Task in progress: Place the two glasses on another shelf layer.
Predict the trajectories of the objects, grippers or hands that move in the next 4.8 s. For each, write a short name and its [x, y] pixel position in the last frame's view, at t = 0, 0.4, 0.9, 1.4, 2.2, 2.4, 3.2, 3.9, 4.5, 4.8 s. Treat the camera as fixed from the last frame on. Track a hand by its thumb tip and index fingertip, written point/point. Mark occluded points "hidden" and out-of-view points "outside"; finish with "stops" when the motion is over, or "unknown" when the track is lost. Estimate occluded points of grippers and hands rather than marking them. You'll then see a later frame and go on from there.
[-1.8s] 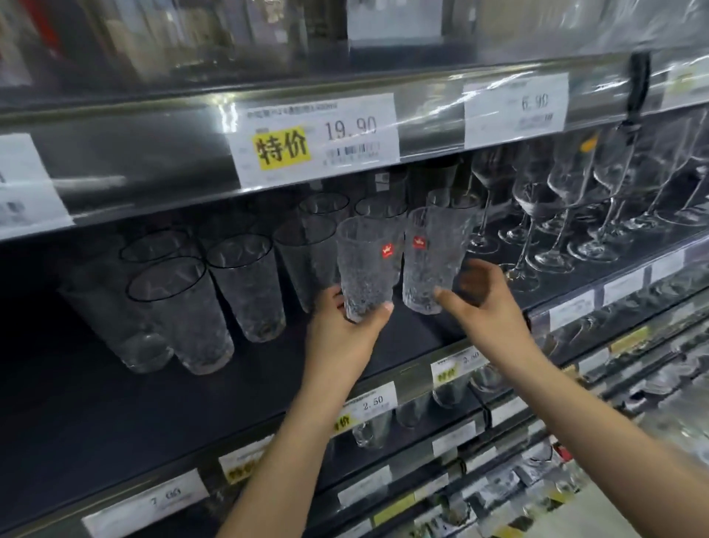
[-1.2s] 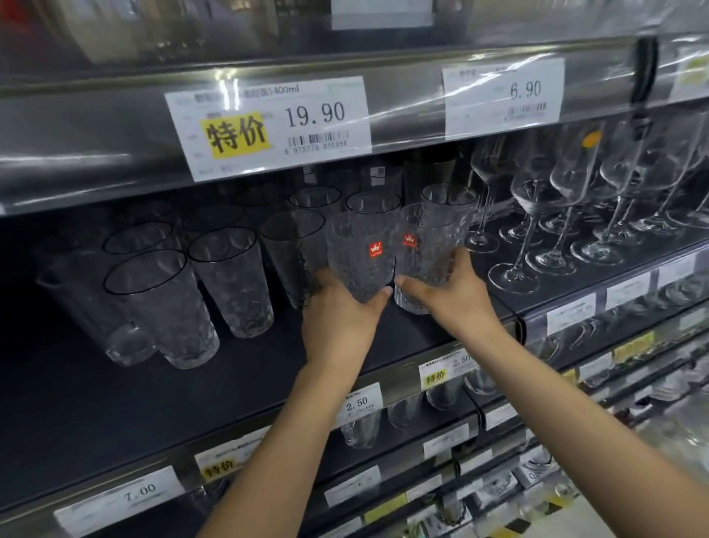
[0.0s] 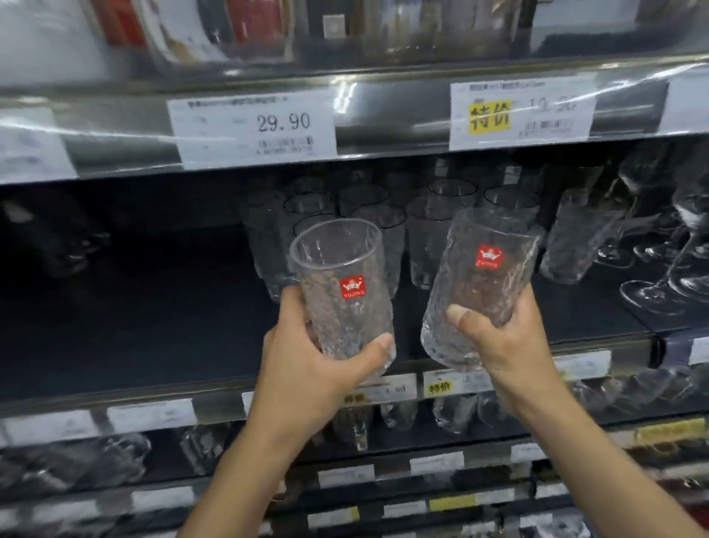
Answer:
textured glass with red sticker: [347, 294] [98, 328] [12, 306] outside outside outside outside outside [57, 253] [68, 244]
textured glass with red sticker: [479, 288] [214, 313] [45, 304] [23, 268] [67, 219] [66, 214] [64, 213] [44, 215] [20, 201] [20, 201]
left hand: [392, 343]/[341, 293] [176, 361]/[120, 326] [69, 332]/[31, 301] [40, 325]/[15, 289] [14, 330]/[11, 284] [17, 330]/outside [4, 332]/[11, 293] [17, 332]/[10, 293] [82, 279]/[68, 265] [88, 265]/[82, 255]
right hand: [448, 316]/[473, 265] [221, 350]/[251, 289] [93, 325]/[121, 281] [60, 282]/[99, 248] [94, 237]/[134, 218] [93, 230]/[132, 212] [97, 229]/[137, 215] [83, 229]/[140, 219] [118, 289]/[150, 271] [119, 291]/[149, 273]

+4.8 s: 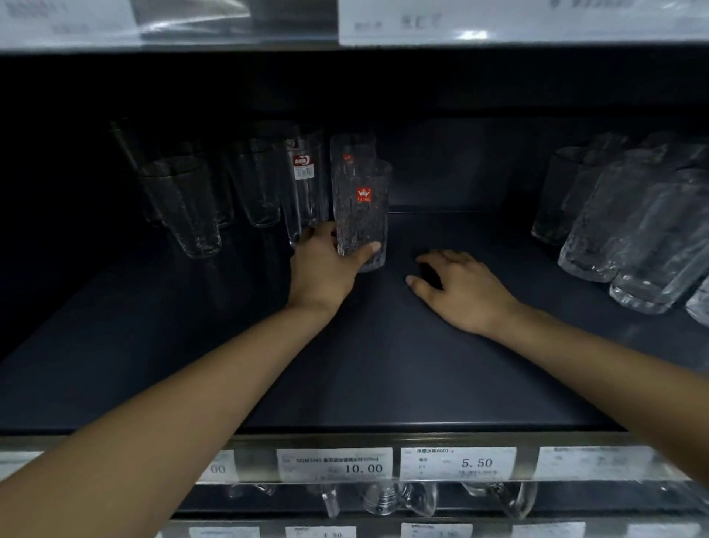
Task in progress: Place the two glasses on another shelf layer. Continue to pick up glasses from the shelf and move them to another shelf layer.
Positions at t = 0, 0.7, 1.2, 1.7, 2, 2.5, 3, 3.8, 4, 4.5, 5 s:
textured glass with red sticker: [362, 214] [354, 206] [353, 205] stops
left hand: [377, 242]/[350, 228] [362, 231]/[336, 228] [361, 228]/[337, 235] [362, 224]/[335, 229] [362, 222]/[336, 228] [364, 222]/[337, 230] [355, 242]/[343, 247] outside outside outside outside
right hand: [408, 277]/[415, 257] [408, 276]/[415, 257] [409, 277]/[416, 257] [408, 278]/[416, 256] [408, 277]/[415, 257] [408, 277]/[416, 257] [432, 288]/[432, 268] outside outside outside outside

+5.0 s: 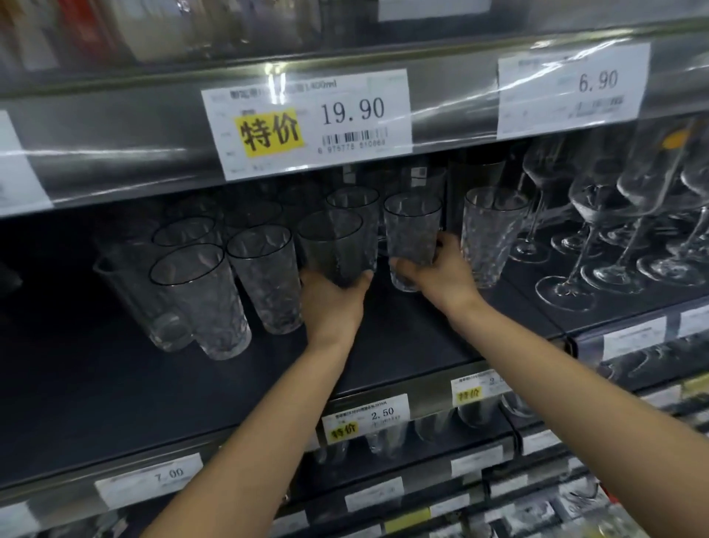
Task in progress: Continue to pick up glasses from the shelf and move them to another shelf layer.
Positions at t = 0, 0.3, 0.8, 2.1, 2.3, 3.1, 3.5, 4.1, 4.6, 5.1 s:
smoky gold-rimmed glass: [333, 251] [346, 258] [254, 315] outside outside outside outside outside outside outside
dimpled gold-rimmed glass: [411, 240] [418, 251] [383, 291] outside outside outside outside outside outside outside
left hand: [377, 264]/[331, 262] [379, 282]/[330, 260] [315, 346]/[262, 307] outside outside outside outside outside outside outside
right hand: [390, 261]/[428, 237] [388, 273]/[421, 244] [335, 320]/[373, 266] outside outside outside outside outside/[29, 281] outside/[50, 277] outside/[38, 280]

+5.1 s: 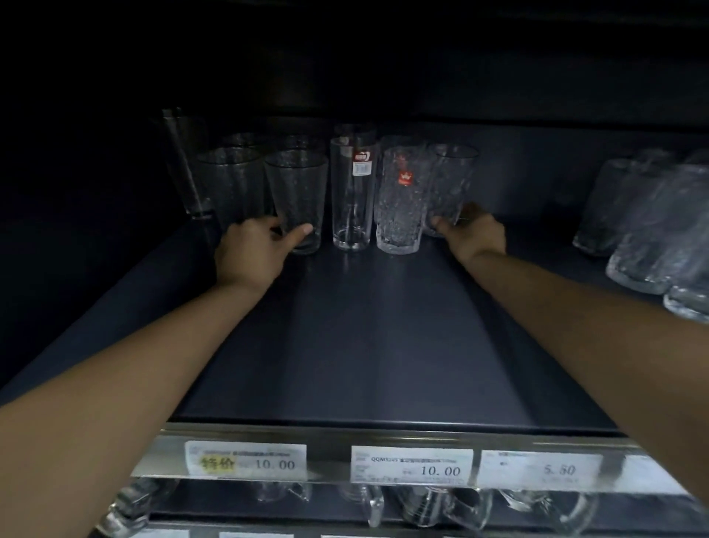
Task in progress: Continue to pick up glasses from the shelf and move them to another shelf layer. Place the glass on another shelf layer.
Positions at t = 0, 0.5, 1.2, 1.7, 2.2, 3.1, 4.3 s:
dimpled gold-rimmed glass: [449, 189] [449, 185] [449, 183] [449, 184] [458, 168] stops
left hand: [308, 220]/[287, 226] [306, 220]/[286, 232] [304, 218]/[283, 248] [304, 219]/[282, 250] [299, 217]/[281, 242] outside outside
right hand: [435, 215]/[453, 218] [435, 211]/[449, 211] [435, 208]/[451, 211] [435, 208]/[451, 212] [447, 217]/[454, 221] outside outside

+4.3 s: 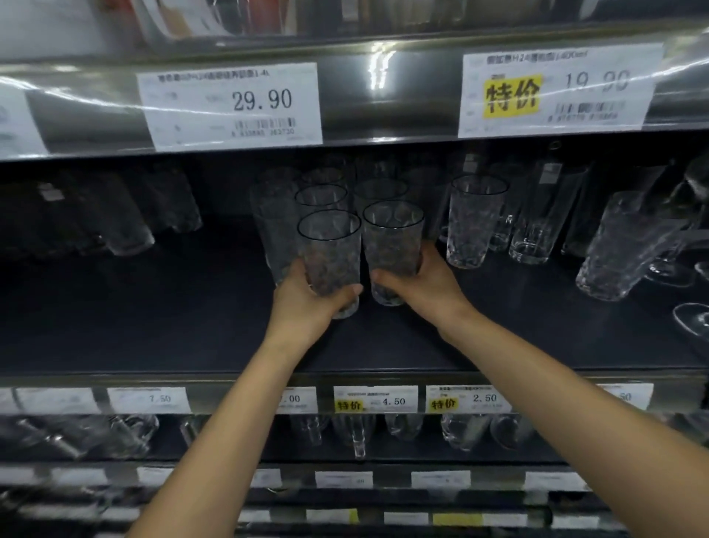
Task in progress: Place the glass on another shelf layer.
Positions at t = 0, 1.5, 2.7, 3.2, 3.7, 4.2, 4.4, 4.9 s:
dimpled gold-rimmed glass: [331, 263] [11, 299] [68, 269] [55, 266] [56, 266] [57, 266] [57, 265] [96, 247]
dimpled gold-rimmed glass: [392, 251] [141, 266] [162, 207] [151, 203] [149, 202] [148, 201] [144, 201] [139, 189]
left hand: [360, 288]/[330, 264] [57, 329]/[49, 279] [93, 303]/[107, 260] [86, 295]/[88, 260] [88, 296]/[90, 261] [90, 295]/[90, 262] [90, 295]/[90, 262] [124, 272]/[124, 246]
right hand: [370, 273]/[395, 245] [123, 286]/[152, 251] [156, 235]/[188, 223] [155, 235]/[174, 221] [151, 234]/[173, 218] [153, 231]/[175, 216] [149, 216]/[181, 213] [184, 244]/[204, 250]

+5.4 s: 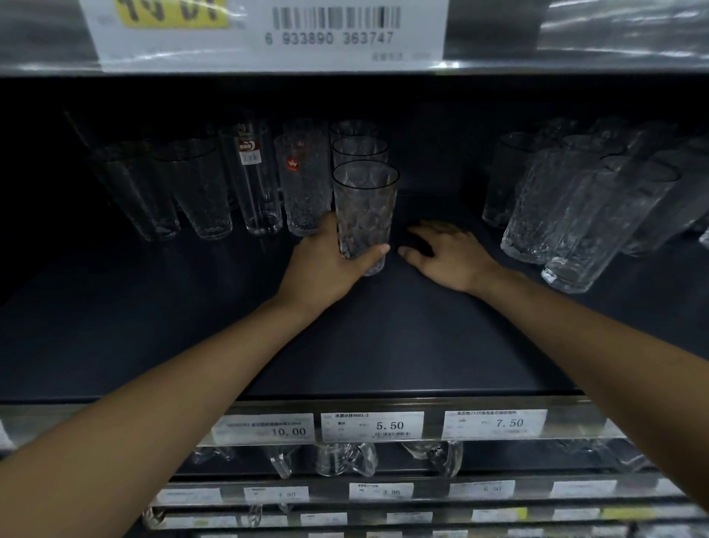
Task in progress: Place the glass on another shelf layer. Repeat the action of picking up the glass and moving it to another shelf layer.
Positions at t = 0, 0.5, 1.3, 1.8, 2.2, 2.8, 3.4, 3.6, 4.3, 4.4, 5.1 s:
dimpled gold-rimmed glass: [364, 216] [364, 214] [364, 213] [373, 200] stops
dimpled gold-rimmed glass: hidden hidden hidden outside outside outside outside outside [570, 349] [502, 369] [331, 331]
dimpled gold-rimmed glass: hidden hidden hidden outside outside outside outside outside outside [687, 333] [503, 320]
left hand: [384, 245]/[351, 218] [386, 241]/[351, 217] [374, 239]/[339, 221] [564, 272]/[531, 280] outside outside outside outside outside/[622, 305] [686, 422]/[538, 326] [394, 370]/[328, 311]
right hand: [401, 248]/[408, 224] [400, 248]/[407, 224] [410, 246]/[418, 229] [652, 272]/[648, 264] outside outside outside outside [707, 371]/outside [637, 384]/[675, 316] [451, 352]/[481, 293]

